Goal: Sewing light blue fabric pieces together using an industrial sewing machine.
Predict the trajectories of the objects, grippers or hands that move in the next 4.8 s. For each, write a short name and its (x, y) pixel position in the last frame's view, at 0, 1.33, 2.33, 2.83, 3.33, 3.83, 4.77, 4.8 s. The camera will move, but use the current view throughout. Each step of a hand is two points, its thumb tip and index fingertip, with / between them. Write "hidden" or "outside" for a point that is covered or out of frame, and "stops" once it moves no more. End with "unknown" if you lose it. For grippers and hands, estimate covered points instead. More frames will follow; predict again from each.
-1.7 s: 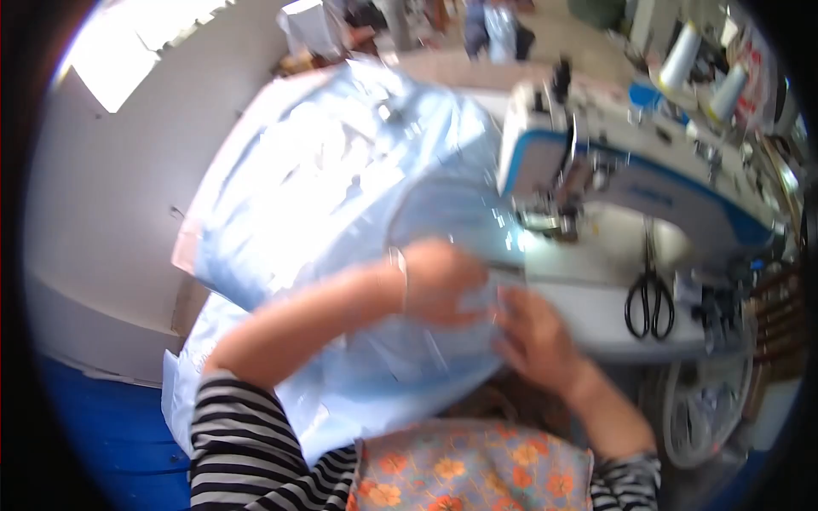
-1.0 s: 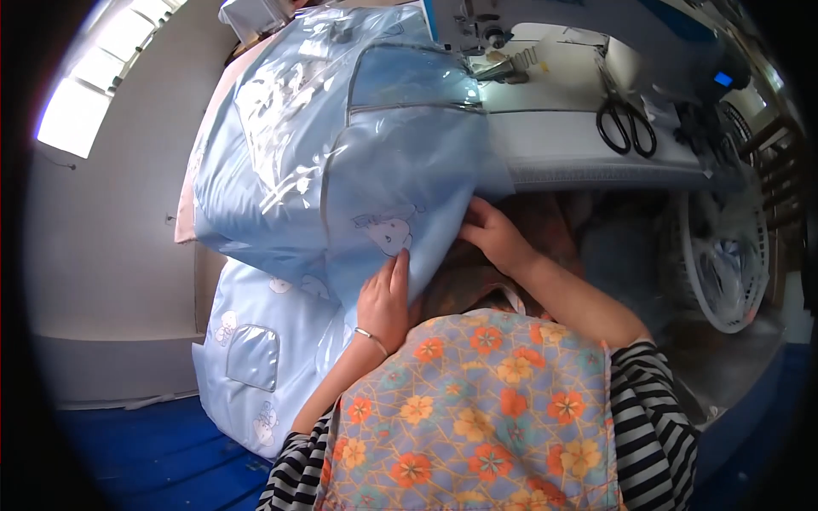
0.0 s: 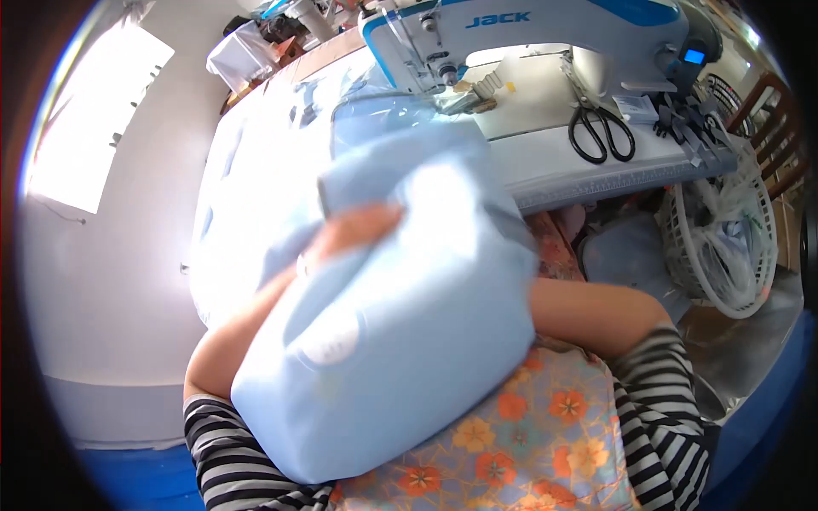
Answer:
light blue fabric cover with clear plastic panel: (364, 243) (348, 203) (353, 210) (350, 208) (348, 201) stops
black-handled scissors: (594, 116) (594, 116) (587, 120) (496, 160) (470, 165) stops
left hand: (384, 195)/(394, 193) (451, 184)/(443, 148) (431, 152)/(434, 145) (427, 146)/(427, 141) stops
right hand: (410, 316)/(386, 288) (447, 270)/(445, 278) (604, 151)/(603, 123) (487, 154)/(490, 164) (441, 146)/(465, 176) (442, 149)/(468, 172) (434, 146)/(459, 175) (434, 146)/(460, 175)

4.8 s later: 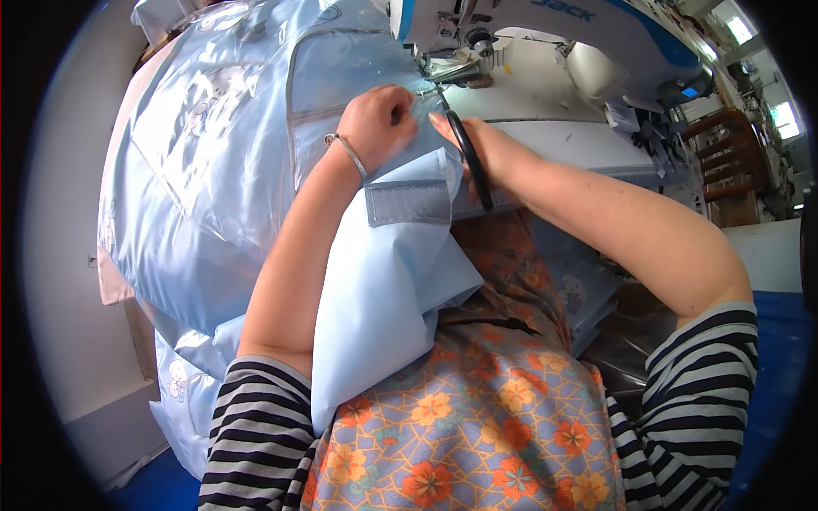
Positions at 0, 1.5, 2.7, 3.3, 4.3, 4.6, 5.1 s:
light blue fabric cover with clear plastic panel: (291, 179) (312, 149) (292, 179) (304, 170) (311, 197) stops
black-handled scissors: (463, 143) (586, 129) stops
pale grey fabric strip: hidden hidden hidden hidden (714, 214) (660, 170) (539, 118)
left hand: (406, 114)/(400, 109) (391, 115)/(394, 111) (357, 122)/(365, 118) (361, 118)/(366, 115) (354, 108)/(362, 100) (543, 83)/(552, 44) (546, 66)/(558, 24)
right hand: (425, 117)/(444, 153) (441, 120)/(437, 108) (653, 191)/(653, 189) (650, 145)/(652, 140) (720, 211)/(717, 206) (671, 181)/(662, 178) (554, 43)/(541, 69)

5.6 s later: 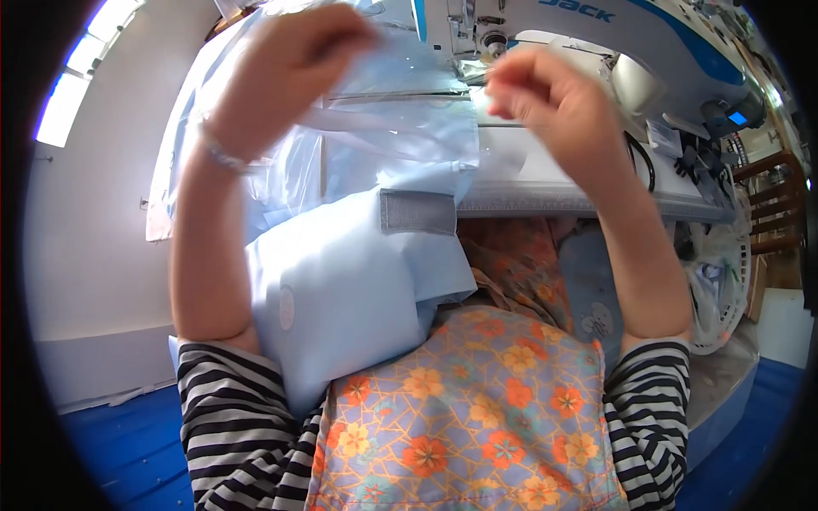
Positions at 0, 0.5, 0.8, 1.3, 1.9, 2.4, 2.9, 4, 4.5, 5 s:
light blue fabric cover with clear plastic panel: (326, 192) (326, 192) (320, 187) (322, 191) (314, 178) (315, 164) (315, 163) (322, 174) (326, 162) (325, 158)
pale grey fabric strip: (351, 121) (308, 135) (329, 124) (277, 148) hidden hidden hidden hidden hidden hidden
left hand: (344, 51)/(358, 42) (419, 197)/(434, 193) (430, 209)/(437, 205) (244, 84)/(262, 62) (434, 171)/(436, 165) (443, 103)/(447, 101) (449, 99)/(444, 93) (427, 113)/(431, 91) (447, 117)/(463, 103) (441, 126)/(461, 104)
right hand: (496, 103)/(483, 89) (491, 96)/(479, 104) (489, 148)/(468, 128) (470, 146)/(460, 136) (483, 56)/(473, 60) (479, 72)/(474, 67) (481, 135)/(489, 114) (464, 129)/(463, 119) (467, 132)/(460, 120) (480, 170)/(470, 157)

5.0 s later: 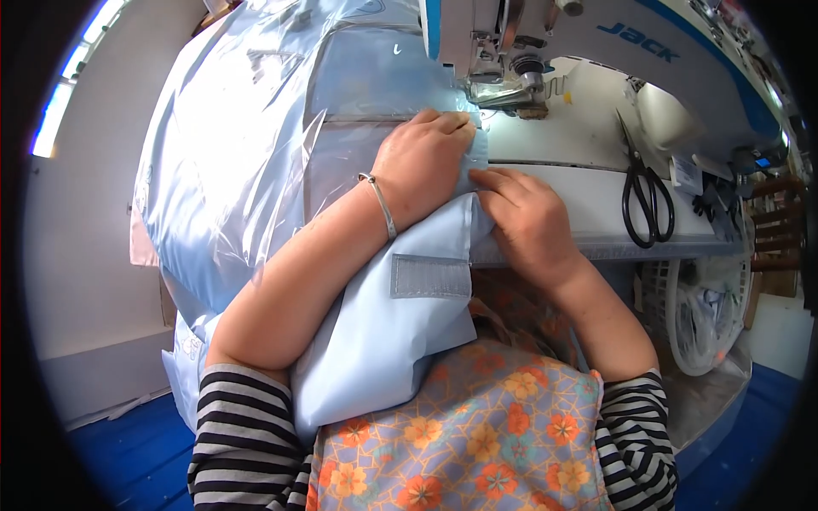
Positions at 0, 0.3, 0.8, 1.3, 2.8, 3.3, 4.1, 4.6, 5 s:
light blue fabric cover with clear plastic panel: (313, 185) (313, 185) (309, 186) (309, 186) (314, 181) (310, 166) (325, 176) (321, 159) (317, 138)
left hand: (448, 153)/(471, 126) (445, 147)/(471, 121) (454, 136)/(465, 112) (462, 133)/(468, 118) (455, 138)/(471, 113) (450, 129)/(461, 111) (465, 172)/(472, 149) (459, 150)/(465, 137) (458, 127)/(450, 130)
right hand: (493, 211)/(482, 196) (489, 198)/(479, 184) (498, 135)/(499, 115) (493, 129)/(489, 104) (545, 84)/(547, 78) (498, 200)/(479, 182) (504, 190)/(482, 175) (498, 158)/(482, 147) (475, 163)/(462, 144)

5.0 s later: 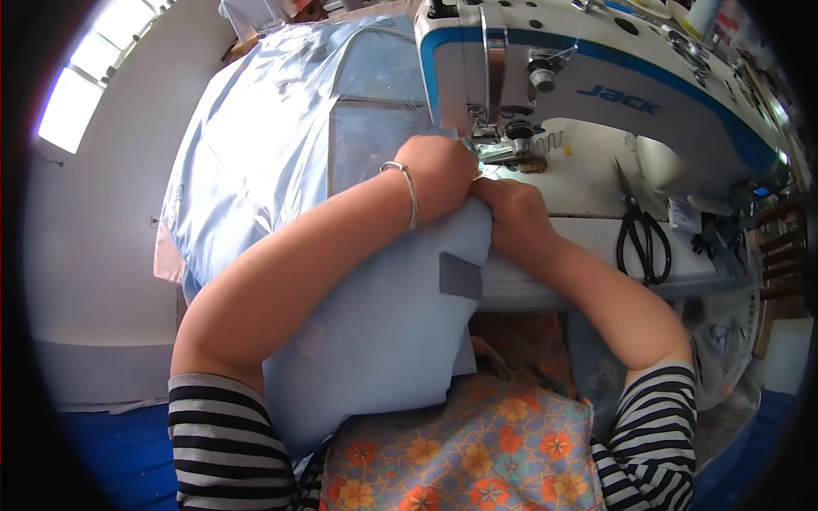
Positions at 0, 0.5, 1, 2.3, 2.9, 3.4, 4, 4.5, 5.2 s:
light blue fabric cover with clear plastic panel: (339, 185) (340, 226) (344, 214) (351, 209) (356, 231) (346, 218) (355, 210) (353, 221) (346, 216)
left hand: (465, 180)/(458, 182) (454, 175)/(458, 171) (469, 191)/(469, 180) (455, 181)/(459, 173) (422, 161)/(436, 137) (444, 178)/(443, 173) (441, 160)/(445, 152) (442, 159)/(446, 156) (435, 178)/(451, 168)
right hand: (479, 214)/(468, 196) (480, 220)/(475, 210) (491, 237)/(478, 230) (494, 223)/(480, 214) (487, 213)/(481, 203) (483, 221)/(467, 207) (480, 222)/(464, 212) (482, 216)/(468, 201) (483, 215)/(474, 206)

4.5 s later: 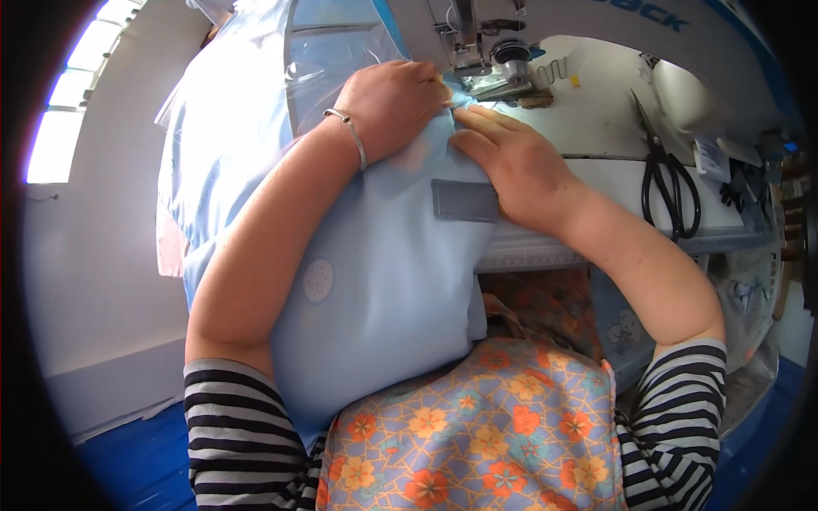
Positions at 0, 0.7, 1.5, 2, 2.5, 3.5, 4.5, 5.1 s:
light blue fabric cover with clear plastic panel: (335, 185) (328, 181) (331, 179) (330, 186) (334, 187) (326, 176) (330, 180) (333, 168)
left hand: (429, 103)/(434, 99) (424, 124)/(441, 111) (438, 104)/(431, 104) (438, 118)/(443, 112) (424, 115)/(441, 101) (429, 127)/(432, 123) (449, 127)/(452, 124) (449, 127)/(450, 128)
right hand: (482, 162)/(462, 147) (483, 161)/(472, 152) (471, 150)/(450, 129) (482, 156)/(476, 148) (486, 150)/(478, 143) (482, 159)/(475, 150) (485, 142)/(479, 132) (484, 165)/(479, 156)

